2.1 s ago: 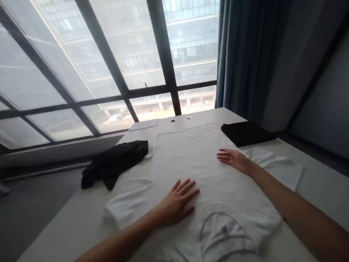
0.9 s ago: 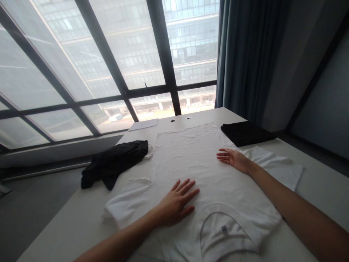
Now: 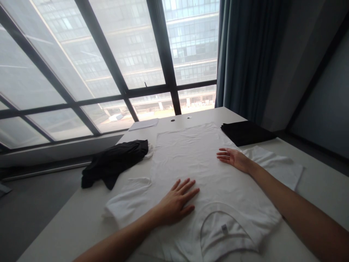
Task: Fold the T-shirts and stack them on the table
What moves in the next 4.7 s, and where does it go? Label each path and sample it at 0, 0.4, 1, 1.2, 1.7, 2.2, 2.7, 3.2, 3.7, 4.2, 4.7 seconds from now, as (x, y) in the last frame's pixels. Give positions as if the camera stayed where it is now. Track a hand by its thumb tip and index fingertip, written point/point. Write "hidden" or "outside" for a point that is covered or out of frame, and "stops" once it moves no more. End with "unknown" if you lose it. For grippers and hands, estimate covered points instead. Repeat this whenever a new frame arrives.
right hand: (225, 151)/(221, 150) (227, 149)/(224, 147) (227, 150)/(223, 147) (227, 150)/(223, 147) (227, 150)/(223, 148) (220, 153)/(218, 152) (238, 227)/(239, 224) (231, 227)/(230, 227) (230, 227)/(232, 230) (233, 230)/(229, 236) (233, 232)/(228, 235)

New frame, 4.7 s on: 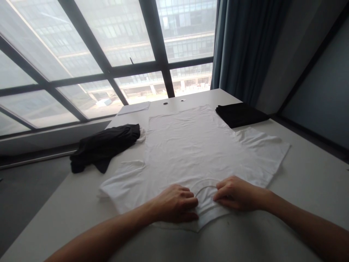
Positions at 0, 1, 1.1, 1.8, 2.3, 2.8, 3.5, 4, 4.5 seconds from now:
left hand: (198, 221)/(189, 212) (197, 209)/(204, 183) (198, 213)/(205, 184) (198, 218)/(206, 184) (199, 217)/(206, 184) unknown
right hand: (221, 202)/(216, 205) (222, 203)/(216, 206) (221, 203)/(216, 205) (221, 203)/(216, 206) (219, 193)/(213, 191) (232, 156)/(228, 155) (276, 141)/(286, 138) (282, 139)/(285, 137) (269, 133)/(267, 131)

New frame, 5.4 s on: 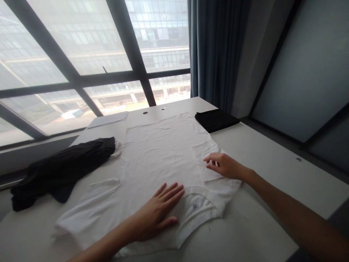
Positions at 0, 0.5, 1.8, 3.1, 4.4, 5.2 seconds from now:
left hand: (178, 221)/(186, 192) (204, 182)/(210, 171) (195, 146)/(192, 146) (210, 156)/(211, 148) (208, 156)/(207, 146) (220, 171)/(222, 164)
right hand: (207, 166)/(204, 162) (235, 142)/(233, 142) (224, 150)/(219, 150) (216, 139)/(214, 135) (212, 148)/(209, 140) (217, 142)/(212, 135)

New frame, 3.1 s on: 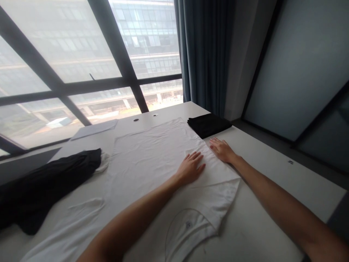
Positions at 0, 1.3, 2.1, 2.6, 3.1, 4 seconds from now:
left hand: (204, 165)/(204, 156) (202, 165)/(200, 154) (215, 182)/(217, 174) (213, 183)/(212, 184) (213, 179)/(215, 181) (211, 180)/(217, 169)
right hand: (210, 146)/(207, 141) (206, 155)/(202, 147) (210, 149)/(206, 142) (208, 153)/(202, 146) (207, 155)/(201, 148) (211, 152)/(205, 146)

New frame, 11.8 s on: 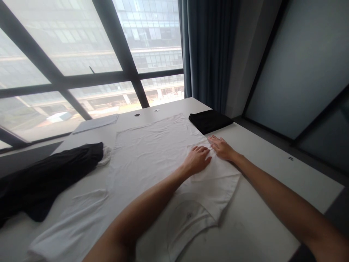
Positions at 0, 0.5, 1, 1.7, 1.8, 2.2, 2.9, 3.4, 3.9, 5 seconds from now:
left hand: (212, 159)/(212, 152) (222, 177)/(223, 177) (224, 177)/(225, 176) (228, 191)/(237, 173) (227, 191)/(237, 173) (227, 192)/(236, 174) (235, 200)/(246, 180) (233, 193)/(243, 178) (208, 157)/(205, 147) (190, 171)/(192, 162)
right hand: (211, 145)/(206, 139) (209, 150)/(203, 143) (208, 151)/(203, 143) (214, 134)/(205, 139) (214, 135)/(205, 140) (222, 131)/(210, 135) (219, 134)/(209, 138) (219, 134)/(209, 138) (227, 130)/(214, 133) (219, 134)/(208, 140)

